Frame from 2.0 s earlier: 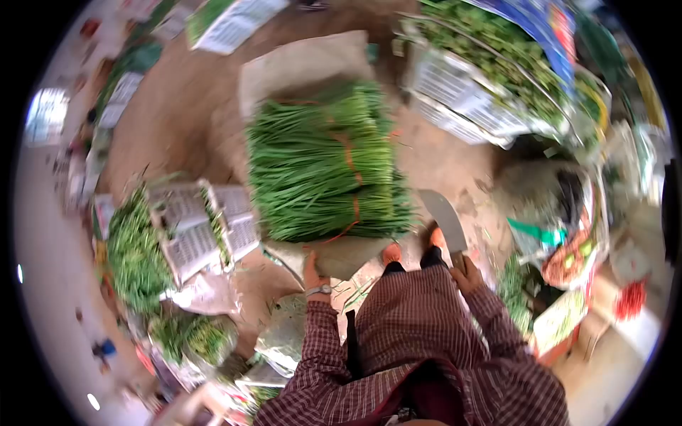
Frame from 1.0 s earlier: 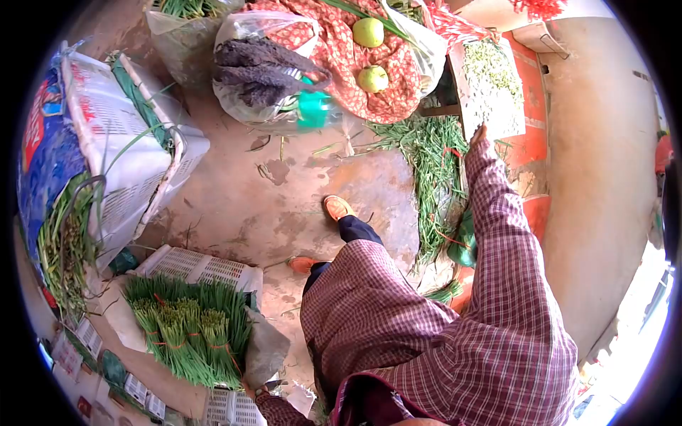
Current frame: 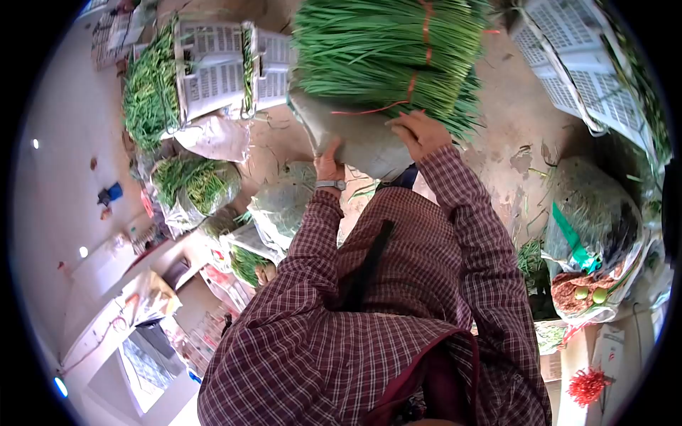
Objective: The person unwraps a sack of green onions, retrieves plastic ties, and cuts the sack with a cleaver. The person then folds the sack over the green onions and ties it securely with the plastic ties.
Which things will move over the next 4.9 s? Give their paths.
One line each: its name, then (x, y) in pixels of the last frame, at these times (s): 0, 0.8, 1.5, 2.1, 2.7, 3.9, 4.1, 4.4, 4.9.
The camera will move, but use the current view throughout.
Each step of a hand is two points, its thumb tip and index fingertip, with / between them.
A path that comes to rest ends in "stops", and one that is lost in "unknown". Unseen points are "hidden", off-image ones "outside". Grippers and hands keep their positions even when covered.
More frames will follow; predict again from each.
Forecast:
beige woven sack: (360, 138) (318, 131) (317, 131) (320, 126) (311, 109) (310, 116) (312, 119) (315, 123) (316, 123)
red plastic tie: hidden (372, 121) (347, 143) (352, 142) hidden (380, 122) stops
left hand: (335, 140)/(329, 133) (336, 152)/(337, 147) (335, 147)/(338, 143) (334, 143)/(337, 138) (332, 140)/(342, 133) (334, 138)/(334, 132) stops
right hand: (396, 128)/(392, 124) (339, 147)/(340, 140) (342, 151)/(340, 133) (358, 132)/(359, 129) (334, 111)/(336, 114) (330, 131)/(340, 122) (337, 121)/(341, 118) (343, 131)/(344, 126) (341, 135)/(344, 130)

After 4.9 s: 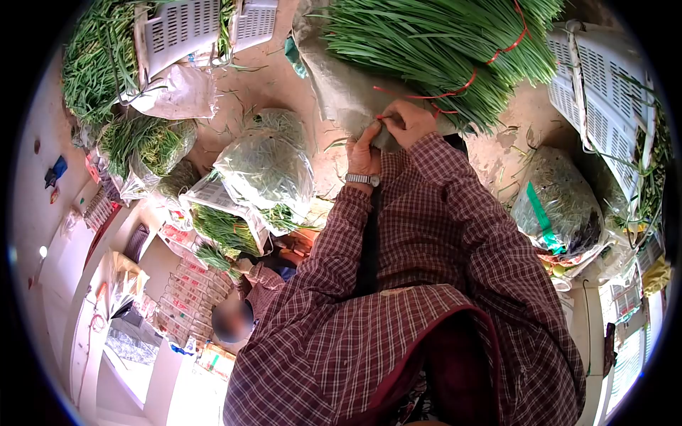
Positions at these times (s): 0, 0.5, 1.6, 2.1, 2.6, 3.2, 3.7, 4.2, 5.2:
beige woven sack: (352, 98) (350, 98) (340, 74) (345, 78) (354, 79) (358, 72) (365, 73) (437, 88) (438, 77)
red plastic tie: (436, 113) (432, 120) (429, 130) hidden hidden hidden hidden hidden (453, 43)
left hand: (374, 126)/(370, 117) (372, 130)/(367, 124) (396, 114)/(391, 103) (396, 103)/(391, 102) (400, 104)/(394, 96) (401, 93)/(394, 94) (400, 91)/(396, 91) (417, 34)/(418, 38) (445, 8)/(444, 10)
right hand: (386, 121)/(387, 113) (383, 129)/(381, 123) (405, 91)/(400, 98) (403, 92)/(399, 98) (406, 85)/(404, 93) (402, 88)/(401, 86) (410, 78)/(410, 71) (429, 60)/(430, 58) (425, 34)/(421, 20)

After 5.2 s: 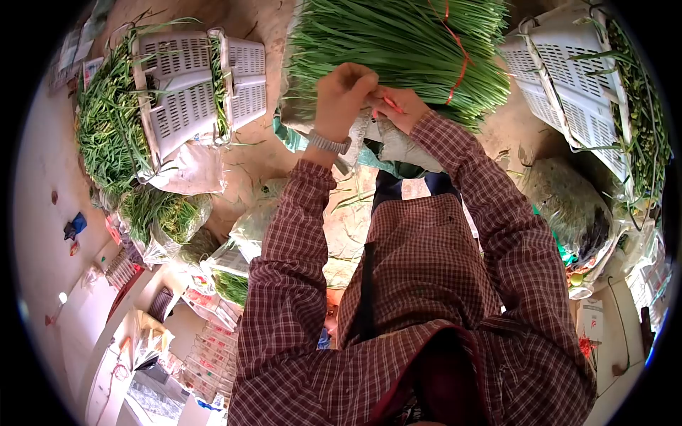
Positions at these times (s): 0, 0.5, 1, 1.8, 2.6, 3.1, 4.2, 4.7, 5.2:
beige woven sack: (386, 141) (354, 130) (347, 132) (327, 103) (339, 111) (347, 112) stops
red plastic tie: (392, 104) (400, 84) (403, 86) (396, 65) (395, 65) (396, 66) (397, 66) (397, 69) (408, 75)
left hand: (371, 77)/(374, 78) (331, 147)/(334, 150) (326, 151)/(347, 151) (277, 48)/(276, 43) (286, 61)/(283, 59) (305, 68)/(302, 62) (308, 69)/(302, 66) (319, 83)/(313, 75) (248, 81)/(248, 80)
right hand: (369, 103)/(365, 89) (383, 78)/(381, 97) (386, 82)/(387, 104) (381, 61)/(389, 83) (382, 61)/(387, 82) (380, 63)/(385, 82) (380, 63)/(385, 81) (380, 66)/(385, 84) (395, 68)/(395, 89)

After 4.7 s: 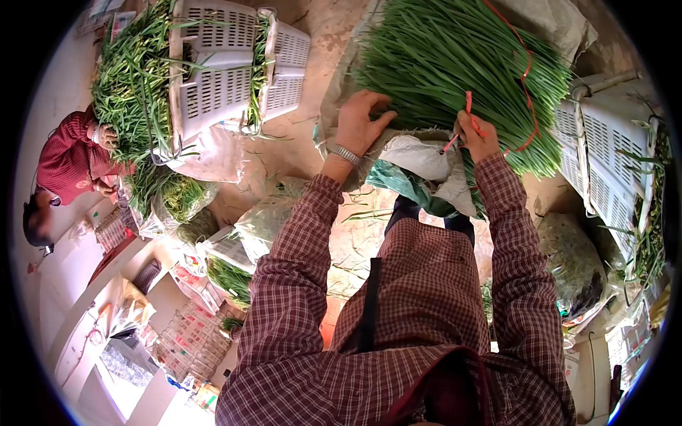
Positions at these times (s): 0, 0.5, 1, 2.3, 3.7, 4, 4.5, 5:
beige woven sack: (411, 157) (413, 157) (401, 149) (455, 182) (487, 181) (468, 175) (466, 169) (414, 133)
red plastic tie: (473, 121) (482, 132) (481, 116) (476, 110) (471, 99) (481, 101) (471, 103) (470, 97)
left hand: (390, 111)/(386, 100) (316, 88)/(314, 85) (463, 153)/(460, 133) (466, 138)/(461, 137) (464, 133)/(459, 133) (465, 134)/(460, 136) (464, 133)/(458, 134) (465, 126)/(461, 130)
right hand: (459, 114)/(455, 132) (472, 121)/(465, 141) (468, 109)/(460, 127) (484, 220)/(472, 209) (551, 189)/(553, 182) (518, 115)/(517, 111) (481, 97)/(482, 101) (473, 101)/(478, 103)

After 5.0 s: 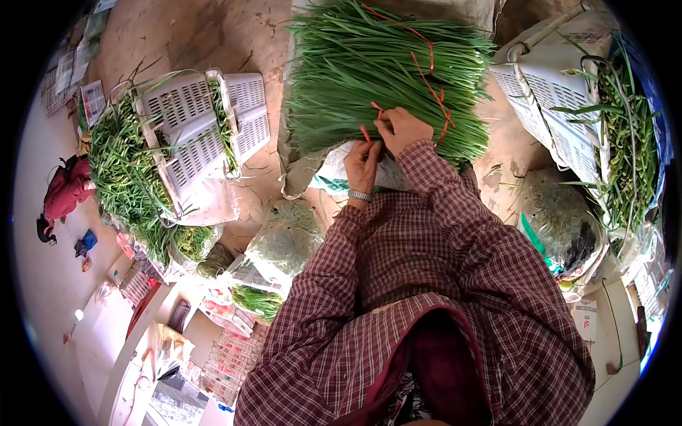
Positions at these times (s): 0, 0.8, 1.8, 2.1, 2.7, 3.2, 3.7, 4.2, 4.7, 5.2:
beige woven sack: (336, 165) (311, 179) outside outside (370, 47) (372, 47) (373, 48) (371, 48) (368, 50) (362, 46)
red plastic tie: (376, 117) (381, 132) (362, 114) (361, 112) (366, 107) (356, 103) (360, 94) (364, 92) stops
left hand: (377, 144)/(377, 147) (360, 132)/(369, 129) (363, 109)/(381, 118) (361, 106)/(378, 118) (367, 101)/(385, 109) (375, 92)/(376, 96) (379, 85)/(377, 88) (380, 82)/(378, 85) stops
right hand: (377, 122)/(386, 119) (379, 144)/(379, 142) outside (414, 19)/(410, 12) (409, 91)/(402, 87) (411, 88)/(402, 84) (409, 86)/(403, 81) (387, 78)/(388, 73) stops

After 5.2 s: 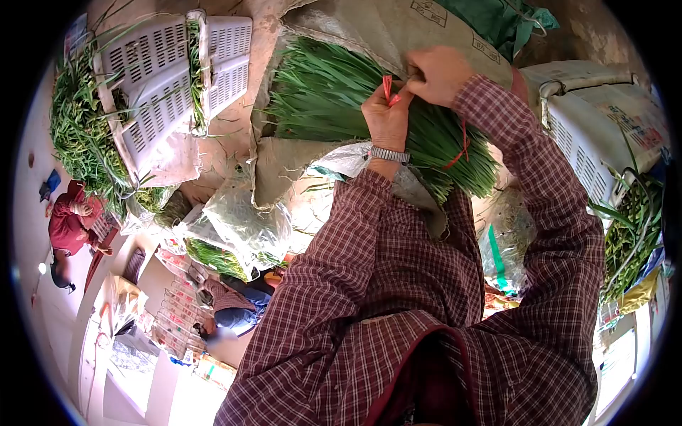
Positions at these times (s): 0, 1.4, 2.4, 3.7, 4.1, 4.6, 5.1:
beige woven sack: (400, 32) (404, 35) (408, 40) (443, 43) (444, 38) stops
red plastic tie: (389, 93) (391, 86) (391, 85) (382, 79) (388, 86) (400, 132) (429, 102)
left hand: (410, 86)/(407, 85) (409, 84)/(409, 86) (409, 84)/(410, 84) (413, 79)/(409, 82) (426, 101)/(400, 73) (332, 116)/(327, 99) (432, 114)/(427, 108)
right hand: (416, 78)/(421, 70) (413, 78)/(414, 66) (415, 79)/(424, 70) (417, 68)/(421, 63) (425, 67)/(423, 62) stops

